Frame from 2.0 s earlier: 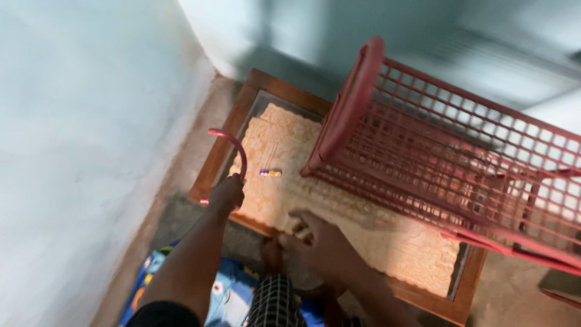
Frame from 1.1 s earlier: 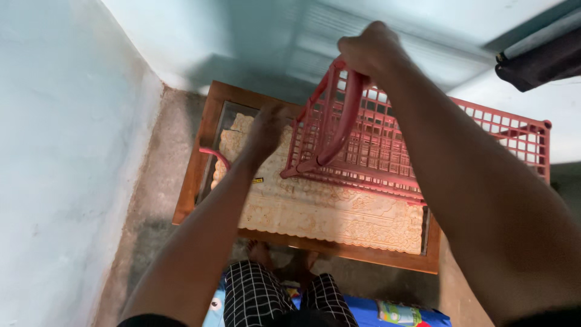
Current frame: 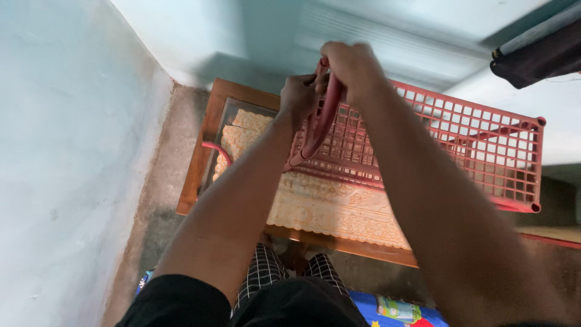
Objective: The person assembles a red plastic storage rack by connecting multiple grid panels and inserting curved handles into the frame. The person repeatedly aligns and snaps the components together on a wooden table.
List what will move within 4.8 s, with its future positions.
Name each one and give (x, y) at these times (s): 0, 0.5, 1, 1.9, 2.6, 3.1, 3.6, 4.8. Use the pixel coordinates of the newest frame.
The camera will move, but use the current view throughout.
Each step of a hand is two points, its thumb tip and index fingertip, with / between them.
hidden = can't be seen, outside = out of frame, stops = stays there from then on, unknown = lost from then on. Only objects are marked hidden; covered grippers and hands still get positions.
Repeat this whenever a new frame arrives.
red curved plastic handle: (332, 98) (330, 95) (330, 88) (210, 163) (221, 179) (212, 168) (196, 163) (196, 163)
red plastic grid shelf panel with legs: (427, 141) (427, 141) (427, 141) (427, 141) (427, 141) (427, 141) (427, 141) (386, 121)
left hand: (325, 74)/(325, 86) (312, 126)/(318, 125) (321, 132)/(323, 128) (188, 185)/(204, 192) (200, 205)/(190, 206) (227, 174)/(226, 176) (307, 137)/(297, 141) (289, 136)/(276, 140)
right hand: (325, 51)/(324, 64) (326, 95)/(318, 113) (322, 85)/(316, 105) (186, 167)/(190, 163) (213, 189)/(225, 183) (292, 213)/(296, 213) (517, 188)/(508, 192) (487, 184)/(487, 186)

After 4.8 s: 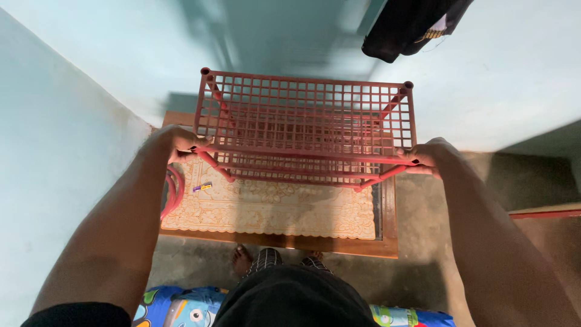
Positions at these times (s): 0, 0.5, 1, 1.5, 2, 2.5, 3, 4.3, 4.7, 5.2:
red plastic grid shelf panel with legs: (306, 117) (310, 117) (306, 117) (297, 123) (296, 120) (314, 122) (319, 121) (310, 112) (319, 115) (327, 119)
red plastic tiered rack base: (301, 145) (305, 147) (301, 145) (295, 151) (290, 149) (289, 146) (311, 157) (329, 158) stops
left hand: (213, 140)/(206, 146) (212, 141)/(205, 148) (211, 143)/(200, 148) (202, 147)/(189, 150) (201, 125)/(187, 135) (222, 83)/(222, 93) (246, 132)/(241, 122) (259, 146)/(255, 126) (254, 144)/(249, 120) (247, 130)/(251, 134)
right hand: (398, 154)/(403, 157) (398, 156)/(402, 158) (403, 102)/(406, 111) (390, 89)/(397, 93) (387, 90)/(402, 98) (238, 68)/(252, 60) (225, 90)/(235, 90) (238, 106)/(243, 101) (240, 107)/(244, 105) (245, 106)/(246, 107)

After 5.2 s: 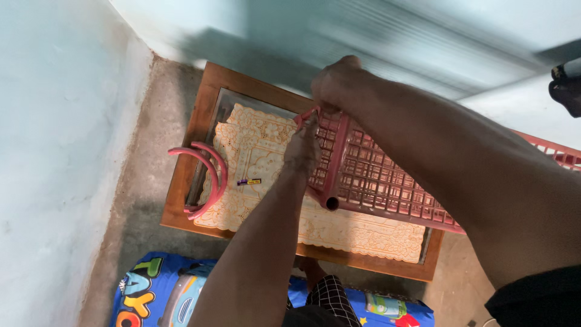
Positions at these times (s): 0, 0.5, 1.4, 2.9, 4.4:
red plastic grid shelf panel with legs: (468, 182) (464, 176) (453, 162) (459, 169) (459, 170)
red plastic tiered rack base: (390, 175) (387, 171) (388, 160) (387, 167) (386, 167)
left hand: (316, 128)/(312, 127) (313, 139)/(311, 118) (295, 166)/(298, 168) (298, 178)/(290, 183) (290, 165)/(287, 174)
right hand: (339, 109)/(334, 105) (326, 106)/(329, 97) (300, 200)/(296, 180) (306, 205)/(302, 190) (293, 209)/(291, 187)

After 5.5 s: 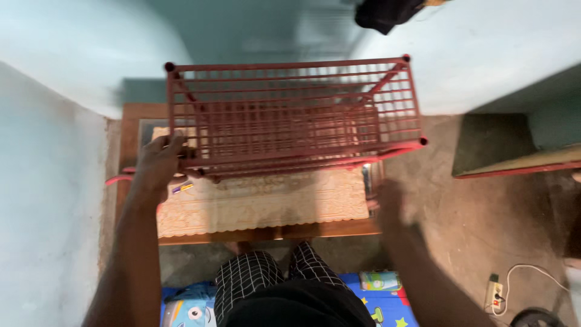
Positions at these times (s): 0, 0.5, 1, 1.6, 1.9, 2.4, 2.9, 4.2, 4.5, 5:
red plastic grid shelf panel with legs: (295, 114) (277, 108) (255, 118) (267, 124) (265, 124) (272, 120) (272, 124) (264, 124) (266, 124) (250, 136)
red straight plastic tube: (188, 172) (221, 164) (221, 164) (221, 164) (221, 164) (221, 164) (221, 164) (221, 164) (221, 164) hidden
left hand: (181, 134)/(188, 142) (320, 168)/(305, 165) (368, 160)/(362, 161) (372, 162)/(362, 161) (370, 160)/(364, 160) (376, 160)/(366, 162) (373, 163)/(374, 164) (376, 163)/(358, 154) (362, 144)/(361, 144) (356, 152)/(357, 148)
right hand: (373, 181)/(378, 171) (384, 148)/(389, 144) (383, 145)/(389, 147) (396, 143)/(395, 142) (392, 144)/(393, 144) (397, 139)/(394, 143) (407, 173)/(403, 156) (383, 158)/(371, 158) (384, 139)/(385, 140) (370, 116)/(376, 106)

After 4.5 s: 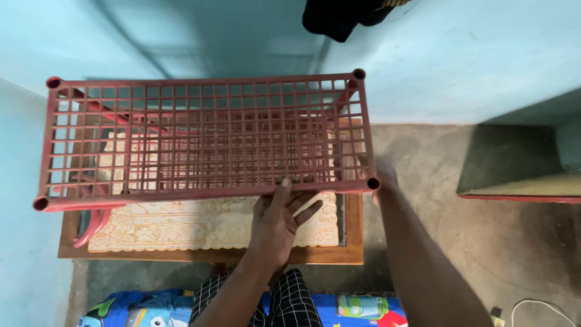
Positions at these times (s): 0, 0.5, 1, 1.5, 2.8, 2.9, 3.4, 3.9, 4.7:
red plastic grid shelf panel with legs: (209, 138) (202, 147) (215, 148) (216, 140) (217, 137) (218, 134) (199, 131) (18, 191) outside
red straight plastic tube: (82, 207) hidden hidden hidden hidden hidden hidden hidden outside
left hand: (286, 182)/(295, 178) (280, 190)/(289, 181) (292, 189)/(300, 181) (298, 188)/(307, 185) (292, 189)/(297, 180) (292, 185)/(296, 174) (270, 192)/(274, 178) (13, 263)/(41, 242) outside/(0, 260)
right hand: (350, 160)/(356, 160) (340, 130)/(350, 118) (336, 131)/(345, 119) (334, 129)/(342, 118) (328, 136)/(333, 126) (327, 136)/(333, 125) (322, 137)/(327, 126) (202, 145)/(194, 130) (1, 300)/outside

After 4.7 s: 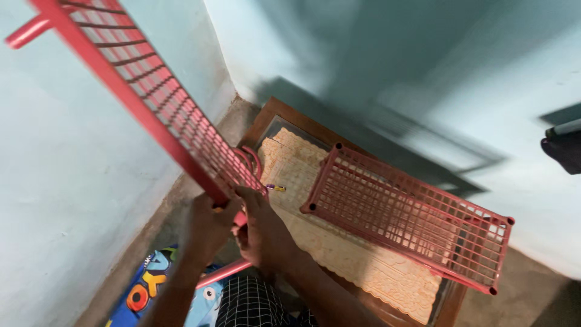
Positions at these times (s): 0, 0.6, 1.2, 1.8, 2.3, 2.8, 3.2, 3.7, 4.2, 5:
red plastic grid shelf panel with legs: (163, 114) (240, 136) (262, 151) (260, 151) (246, 147) (272, 157) (284, 143) (277, 146) (269, 153) (260, 173)
red straight plastic tube: (32, 30) (255, 24) (306, 72) (305, 69) (299, 28) (364, 51) (394, 104) (400, 135) (398, 142) (406, 159)
left hand: (238, 198)/(234, 194) (263, 192)/(249, 183) (253, 197)/(252, 191) (187, 252)/(200, 257) (206, 120)/(184, 106) (247, 92)/(245, 113) (258, 89)/(249, 107) (261, 92)/(249, 108) (257, 95)/(245, 112) (246, 105)/(235, 121)
right hand: (237, 227)/(237, 181) (256, 196)/(252, 182) (269, 199)/(272, 183) (269, 201)/(268, 183) (265, 220)/(263, 198) (276, 247)/(276, 216) (430, 143)/(395, 155) (402, 135)/(393, 151) (398, 158)/(409, 157) (411, 168)/(417, 172)

